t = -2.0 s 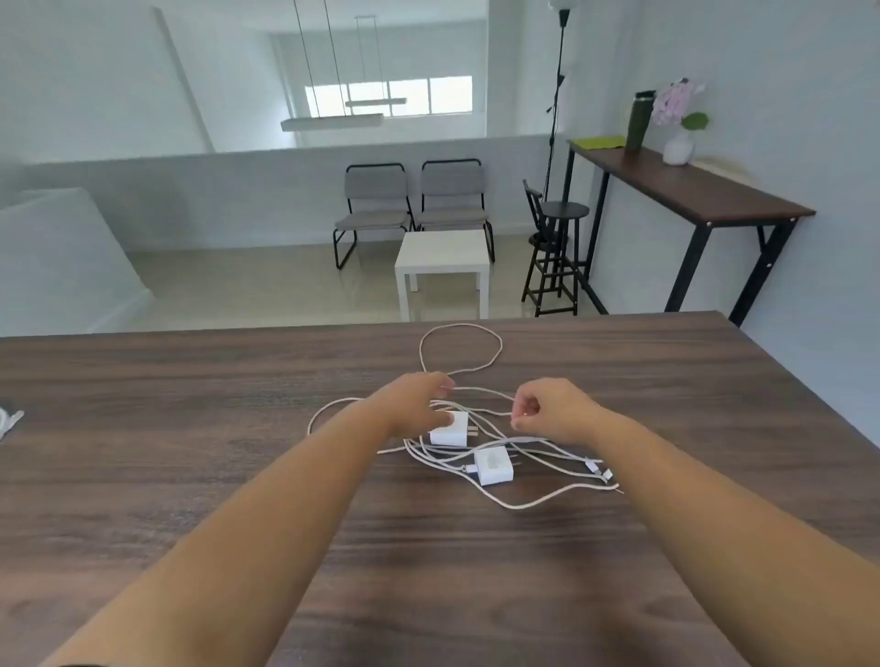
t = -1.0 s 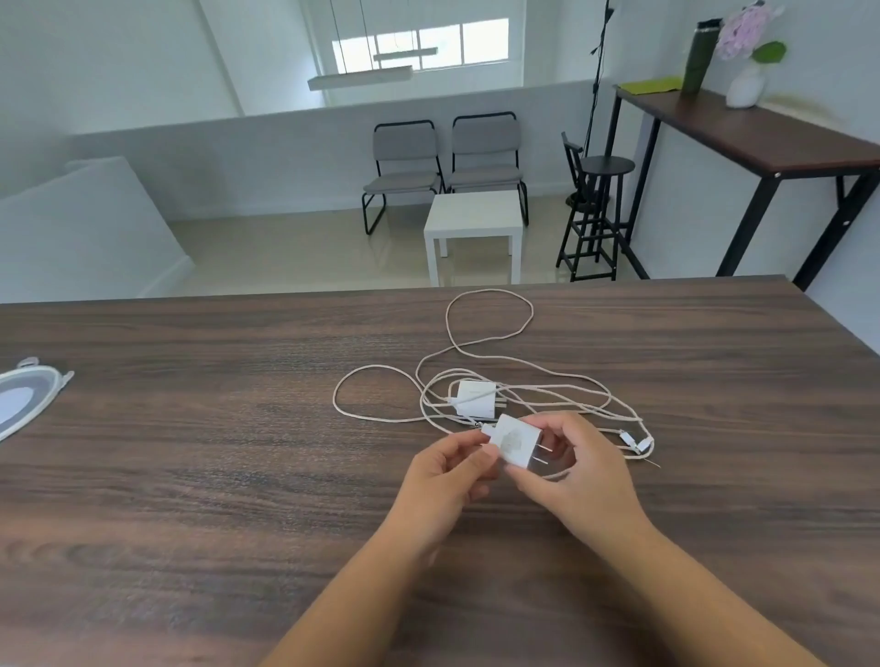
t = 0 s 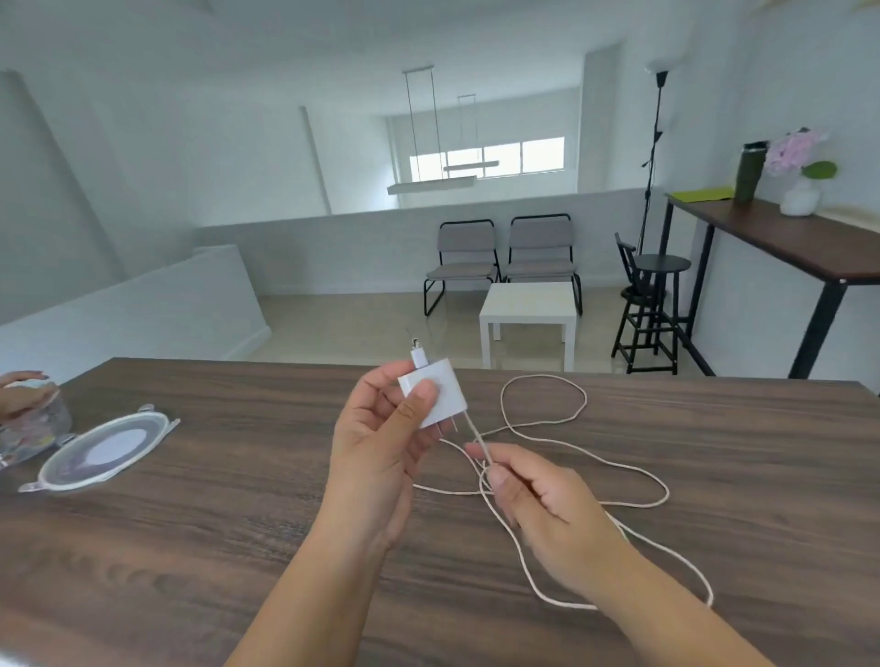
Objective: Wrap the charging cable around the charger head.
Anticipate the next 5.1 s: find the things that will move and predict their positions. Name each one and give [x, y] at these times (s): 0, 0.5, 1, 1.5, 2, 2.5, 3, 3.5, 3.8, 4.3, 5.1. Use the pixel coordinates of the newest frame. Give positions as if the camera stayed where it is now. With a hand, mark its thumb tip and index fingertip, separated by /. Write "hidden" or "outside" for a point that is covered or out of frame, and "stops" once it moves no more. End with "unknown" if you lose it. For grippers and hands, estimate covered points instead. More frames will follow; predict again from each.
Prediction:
white charger with attached cable: [435, 392] [442, 423] [480, 481] [506, 538] [448, 455] [460, 466] [491, 516] [519, 575] [501, 543] [511, 521] [458, 465]
left hand: [429, 392]/[421, 366] [434, 419]/[430, 402] [482, 478]/[476, 438] [503, 527]/[505, 475] [444, 460]/[438, 423] [453, 464]/[446, 441] [497, 525]/[484, 473] [510, 581]/[498, 489] [496, 552]/[486, 462] [508, 539]/[504, 471] [450, 464]/[446, 445]
right hand: [492, 469]/[462, 450] [484, 509]/[468, 509] [520, 480]/[533, 494] [521, 459]/[524, 478] [500, 536]/[501, 552] [504, 548]/[515, 561] [511, 508]/[522, 515] [503, 505]/[521, 513] [504, 503]/[493, 531] [502, 527]/[481, 528] [502, 578]/[495, 570]

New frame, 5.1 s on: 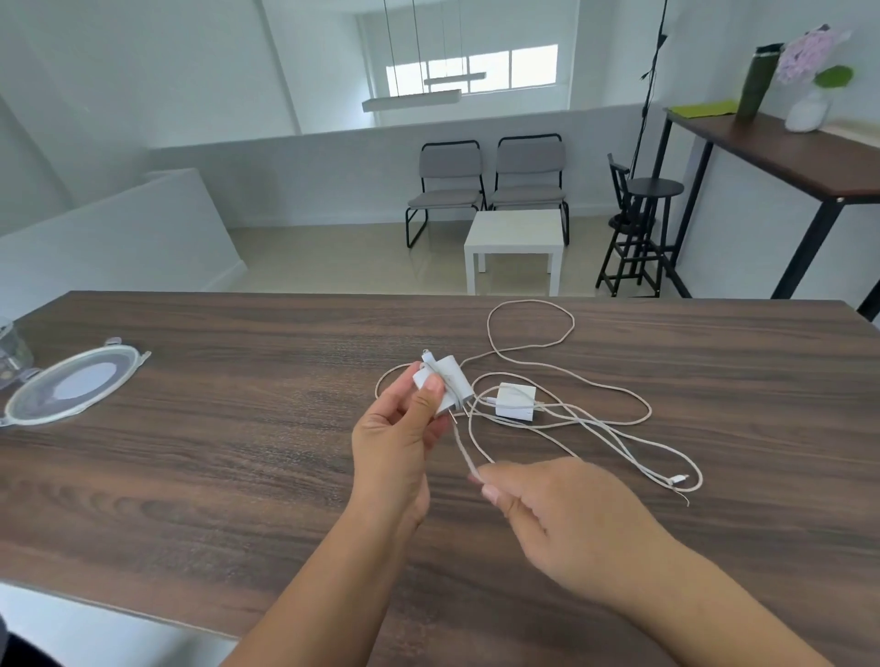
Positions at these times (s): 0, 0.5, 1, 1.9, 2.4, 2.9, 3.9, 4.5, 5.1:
white charger with attached cable: [444, 384] [474, 419] [501, 474] [512, 481] [457, 410] [449, 405] [461, 385] [478, 414] [469, 411]
left hand: [436, 384]/[431, 366] [479, 424]/[463, 387] [510, 480]/[506, 426] [506, 488]/[498, 413] [443, 408]/[446, 377] [448, 409]/[434, 379] [450, 388]/[456, 362] [478, 420]/[460, 381] [461, 408]/[447, 387]
right hand: [491, 490]/[483, 484] [508, 440]/[542, 463] [497, 439]/[509, 427] [502, 429]/[501, 436] [494, 459]/[485, 460] [493, 454]/[495, 465] [494, 462]/[489, 483] [511, 445]/[517, 455] [490, 483]/[503, 498]

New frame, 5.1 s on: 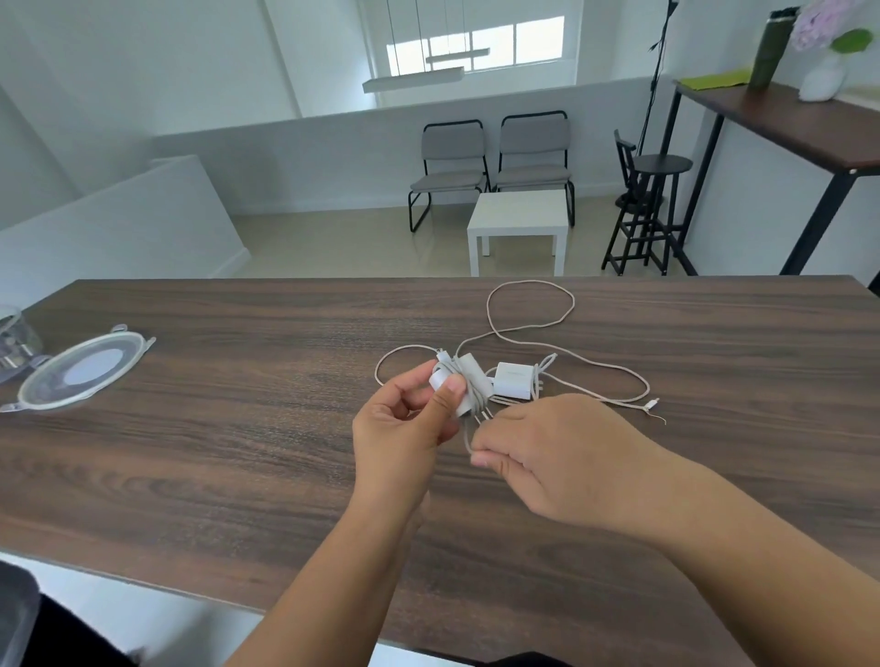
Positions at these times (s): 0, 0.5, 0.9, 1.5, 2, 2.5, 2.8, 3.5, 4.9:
white charger with attached cable: [462, 385] [484, 414] [487, 437] [478, 399] [470, 407] [488, 430] [500, 446] [496, 420] [478, 397]
left hand: [455, 383]/[442, 363] [495, 420]/[474, 380] [487, 442]/[481, 395] [469, 400]/[462, 369] [461, 405]/[454, 372] [493, 422]/[483, 388] [514, 464]/[499, 411] [518, 448]/[479, 390] [495, 425]/[468, 382]
right hand: [481, 453]/[495, 469] [502, 390]/[515, 397] [494, 378]/[504, 400] [495, 412]/[460, 412] [489, 455]/[503, 481] [501, 453]/[524, 454] [540, 452]/[547, 453] [547, 428]/[569, 421] [504, 435]/[483, 424]

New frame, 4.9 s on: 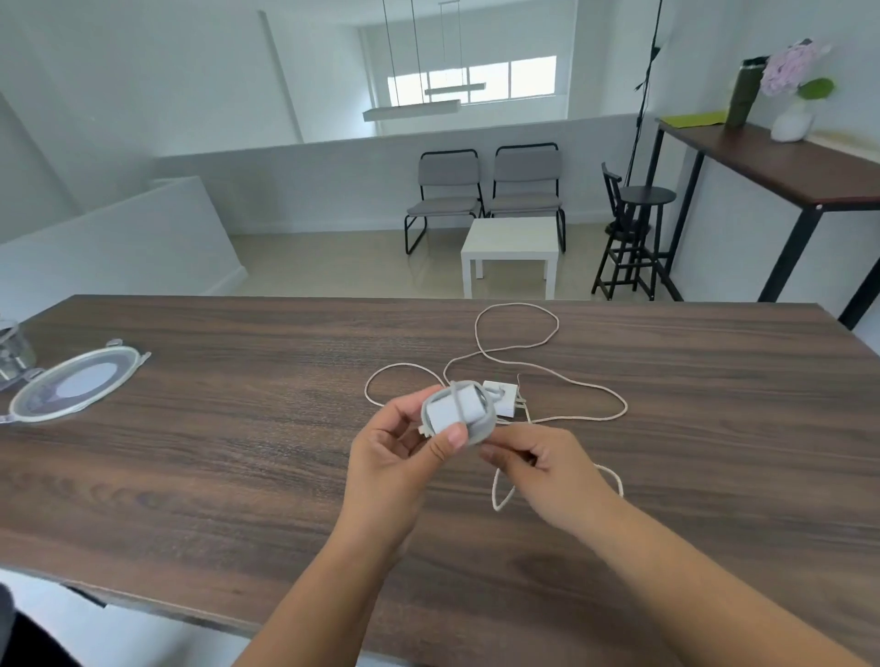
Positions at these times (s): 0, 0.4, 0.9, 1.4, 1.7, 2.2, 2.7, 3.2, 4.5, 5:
white charger with attached cable: [458, 411] [452, 421] [471, 461] [470, 453] [461, 432] [420, 378] [406, 389] [404, 385] [445, 364] [450, 392]
left hand: [471, 436]/[447, 396] [457, 432]/[435, 402] [476, 473]/[474, 424] [469, 459]/[472, 414] [454, 436]/[463, 397] [400, 379]/[414, 350] [392, 389]/[396, 376] [394, 385]/[389, 369] [450, 363]/[431, 338] [460, 400]/[454, 367]
right hand: [482, 448]/[463, 438] [476, 477]/[473, 480] [485, 426]/[477, 431] [485, 420]/[471, 418] [479, 431]/[476, 433] [549, 437]/[545, 444] [576, 463]/[586, 488] [585, 476]/[591, 500] [463, 391]/[466, 399] [478, 394]/[483, 406]

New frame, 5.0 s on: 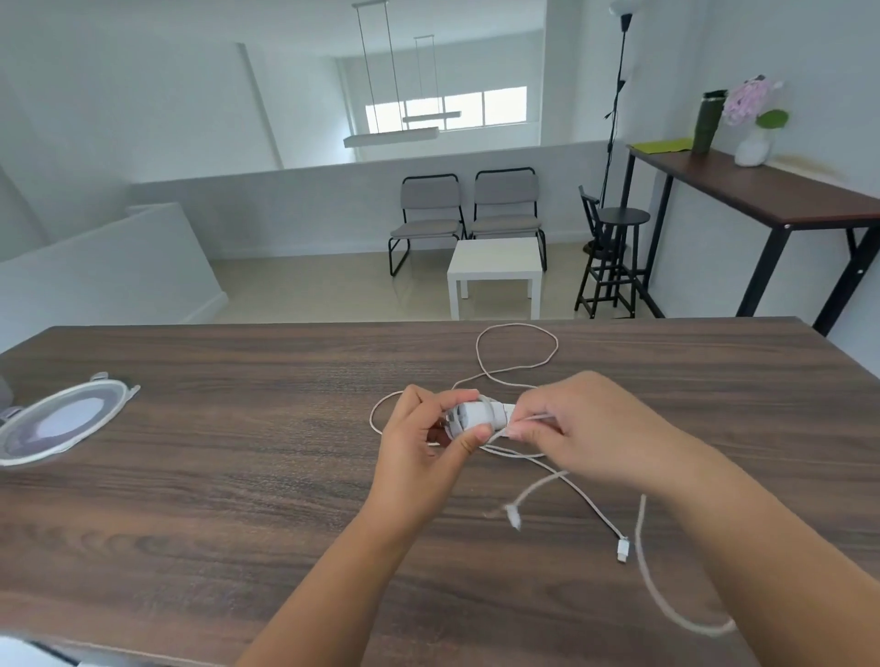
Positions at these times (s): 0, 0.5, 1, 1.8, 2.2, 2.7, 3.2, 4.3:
white charger with attached cable: [476, 419] [506, 460] [469, 419] [494, 471] [508, 484] [480, 427] [474, 431] [508, 489]
left hand: [486, 427]/[477, 393] [506, 467]/[498, 418] [457, 427]/[452, 402] [505, 490]/[496, 444] [509, 494]/[501, 447] [463, 428]/[467, 406] [474, 433]/[460, 407] [510, 501]/[507, 460]
right hand: [506, 420]/[510, 432] [513, 420]/[508, 428] [489, 468]/[477, 486] [507, 447]/[512, 454] [507, 442]/[510, 460] [490, 452]/[485, 472] [492, 469]/[490, 483] [506, 446]/[518, 458]

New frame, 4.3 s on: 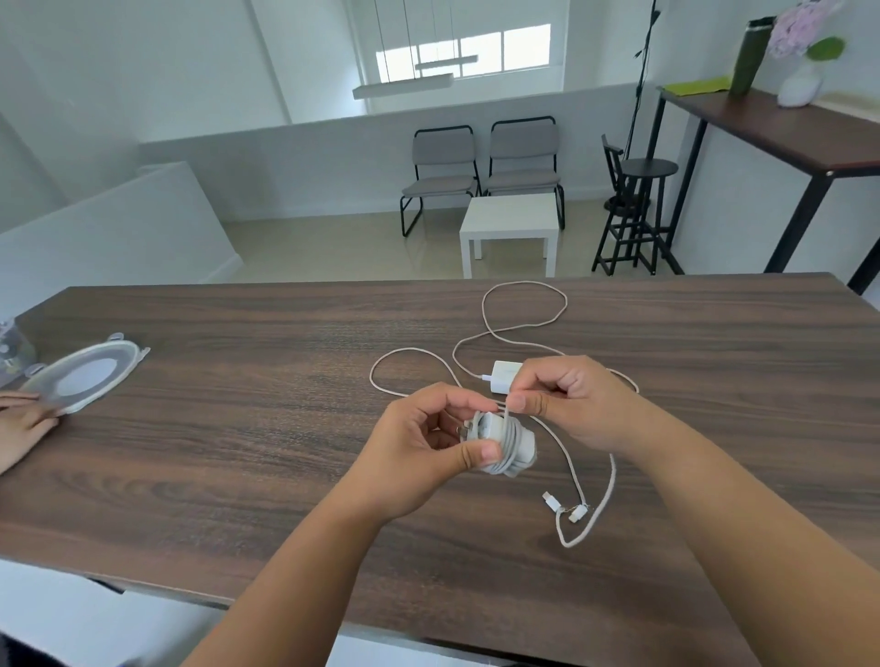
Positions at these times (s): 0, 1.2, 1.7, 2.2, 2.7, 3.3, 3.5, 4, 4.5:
white charger with attached cable: [499, 443] [482, 395] [493, 425] [526, 458] [513, 423] [483, 406] [472, 422] [466, 415] [469, 427]
left hand: [501, 454]/[499, 414] [479, 401]/[464, 379] [496, 432]/[488, 402] [512, 469]/[511, 429] [492, 418]/[492, 386] [472, 433]/[462, 400] [474, 450]/[447, 411] [471, 436]/[467, 380] [478, 452]/[473, 385]
right hand: [500, 400]/[512, 412] [484, 451]/[461, 454] [517, 419]/[523, 437] [513, 411]/[538, 438] [504, 437]/[504, 476] [498, 414]/[480, 425] [499, 420]/[512, 478] [493, 414]/[482, 460] [496, 425]/[537, 471]

